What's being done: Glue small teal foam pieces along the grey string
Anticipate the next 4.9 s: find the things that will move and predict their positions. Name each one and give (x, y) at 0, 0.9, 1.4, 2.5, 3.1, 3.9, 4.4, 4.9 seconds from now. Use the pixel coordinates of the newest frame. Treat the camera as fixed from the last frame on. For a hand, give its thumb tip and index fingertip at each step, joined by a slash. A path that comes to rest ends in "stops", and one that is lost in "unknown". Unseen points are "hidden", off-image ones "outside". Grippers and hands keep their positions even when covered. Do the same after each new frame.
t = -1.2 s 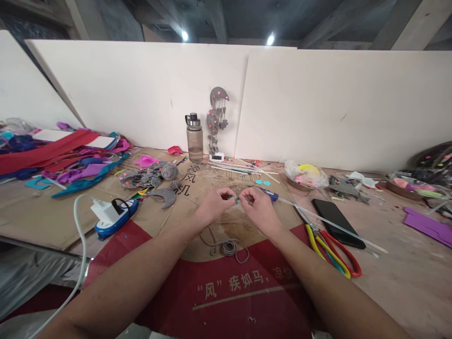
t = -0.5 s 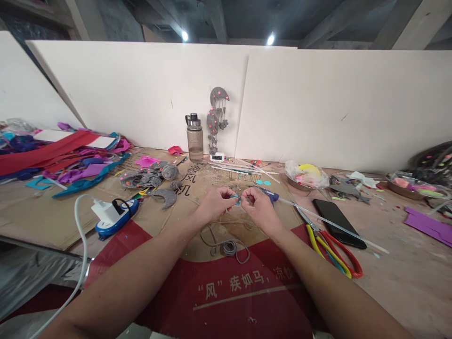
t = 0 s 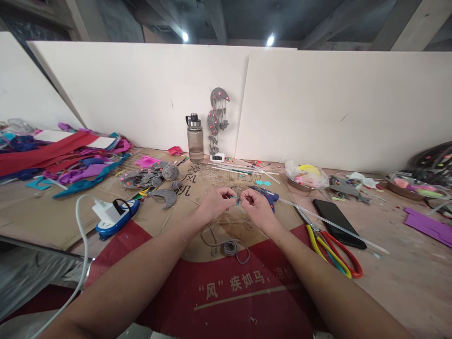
blue hot glue gun: (269, 196) (269, 196) (269, 196) (269, 196) (269, 196) (269, 196) (264, 194) (266, 181)
teal foam flower piece: (238, 201) (237, 203) (237, 205) (239, 202) (237, 204) (207, 174) (218, 174) (222, 178)
left hand: (237, 201)/(236, 202) (235, 200)/(234, 202) (235, 202)/(236, 203) (240, 201)/(239, 202) (237, 200)/(235, 201) (206, 172)/(203, 172) (213, 174)/(210, 173) (221, 178)/(213, 174)
right hand: (242, 200)/(244, 203) (242, 198)/(241, 201) (242, 197)/(243, 204) (244, 197)/(244, 201) (243, 198)/(241, 196) (231, 207)/(229, 214) (264, 202)/(268, 205) (263, 194)/(264, 194)

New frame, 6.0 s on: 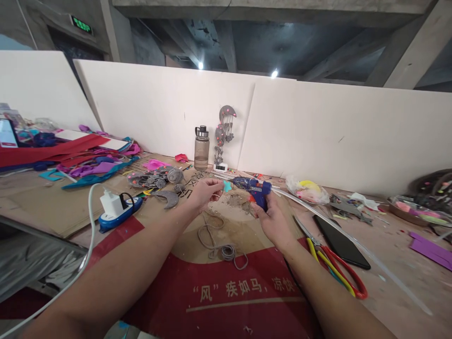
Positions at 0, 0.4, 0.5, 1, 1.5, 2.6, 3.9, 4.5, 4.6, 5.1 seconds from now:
blue hot glue gun: (256, 188) (253, 189) (253, 189) (253, 190) (253, 190) (254, 190) (259, 189) (275, 215) stops
left hand: (227, 186)/(222, 188) (228, 186)/(223, 190) (229, 187)/(223, 190) (229, 186)/(223, 189) (230, 187)/(223, 189) (229, 186)/(223, 189) (225, 185)/(220, 185) (226, 192)/(227, 192) stops
right hand: (253, 202)/(255, 188) (252, 203)/(252, 192) (252, 203)/(252, 193) (252, 203)/(252, 194) (252, 203)/(253, 193) (252, 203)/(252, 195) (253, 201)/(254, 196) (248, 200)/(253, 201) (238, 198)/(244, 195) (238, 204)/(239, 197)

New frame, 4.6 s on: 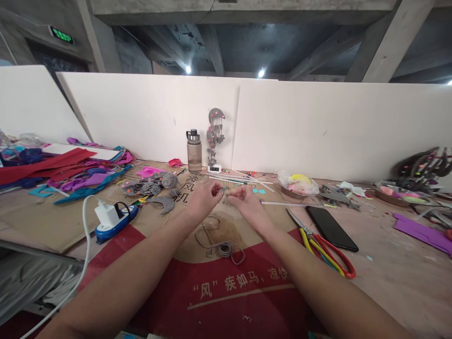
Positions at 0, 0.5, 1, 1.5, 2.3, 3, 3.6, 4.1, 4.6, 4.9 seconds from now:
teal foam flower piece: (225, 190) (226, 193) (228, 192) (231, 197) stops
left hand: (220, 192)/(222, 190) (221, 194)/(224, 192) (223, 195)/(226, 194) (230, 197)/(231, 197) (229, 196)/(226, 197) (229, 195)/(226, 196) (231, 193)/(228, 196) (226, 190)/(225, 193) (235, 194)/(234, 198) (234, 194)/(231, 198)

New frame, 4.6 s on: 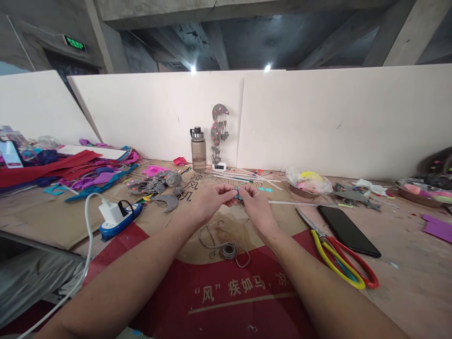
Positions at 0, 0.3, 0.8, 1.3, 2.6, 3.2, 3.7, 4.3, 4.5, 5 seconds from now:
blue hot glue gun: (268, 208) (268, 208) (268, 208) hidden hidden (251, 183) (247, 187) stops
teal foam flower piece: (238, 195) (236, 193) (235, 193) (226, 187) (230, 194) (223, 186) stops
left hand: (239, 192)/(238, 196) (238, 192)/(235, 196) (238, 191)/(234, 195) (225, 184)/(223, 186) (229, 190)/(226, 194) (224, 184)/(218, 188) stops

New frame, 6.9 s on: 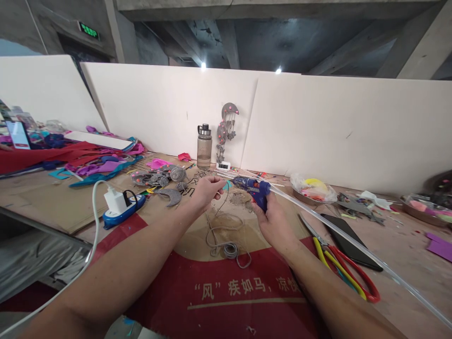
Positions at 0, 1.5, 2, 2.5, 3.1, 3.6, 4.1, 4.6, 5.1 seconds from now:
blue hot glue gun: (256, 187) (250, 202) stops
teal foam flower piece: (227, 186) (240, 191) (240, 195) (243, 198) (244, 200) (244, 202) (246, 205) (245, 206) (248, 203)
left hand: (228, 183)/(225, 186) (240, 189)/(235, 193) unknown
right hand: (254, 201)/(255, 189) (251, 198)/(254, 197) (248, 196)/(250, 197) (250, 195)/(247, 197) (248, 196)/(246, 199) (247, 200)/(247, 202) (250, 196)/(251, 204) (248, 200)/(249, 203) (252, 197)/(254, 202)

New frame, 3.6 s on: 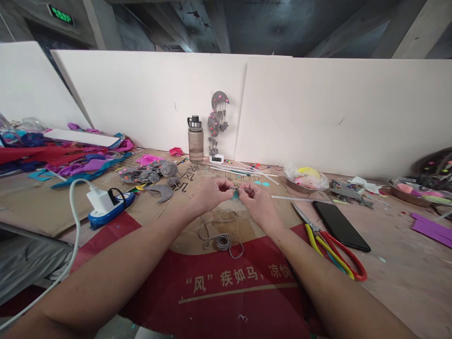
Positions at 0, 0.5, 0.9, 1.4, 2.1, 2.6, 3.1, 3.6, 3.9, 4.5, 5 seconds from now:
teal foam flower piece: (236, 194) (237, 197) (236, 198) (239, 194) (243, 193) (242, 194) (242, 195) (238, 199) (240, 198) (236, 203) (235, 208)
left hand: (232, 194)/(232, 195) (238, 193)/(235, 196) (235, 195)/(233, 198) (236, 193)/(234, 196) (224, 189)/(225, 188) (220, 183)/(219, 190) (232, 182)/(229, 191) (228, 191)/(230, 194) (221, 186)/(224, 191) (235, 194)/(235, 196) (234, 202)/(236, 203)
right hand: (238, 191)/(239, 194) (241, 188)/(243, 195) (239, 191)/(240, 195) (243, 188)/(246, 193) (246, 187)/(249, 193) (245, 187)/(249, 194) (244, 187)/(249, 194) (241, 193)/(245, 198) (243, 192)/(247, 197) (240, 198)/(242, 201) (239, 202)/(239, 203)

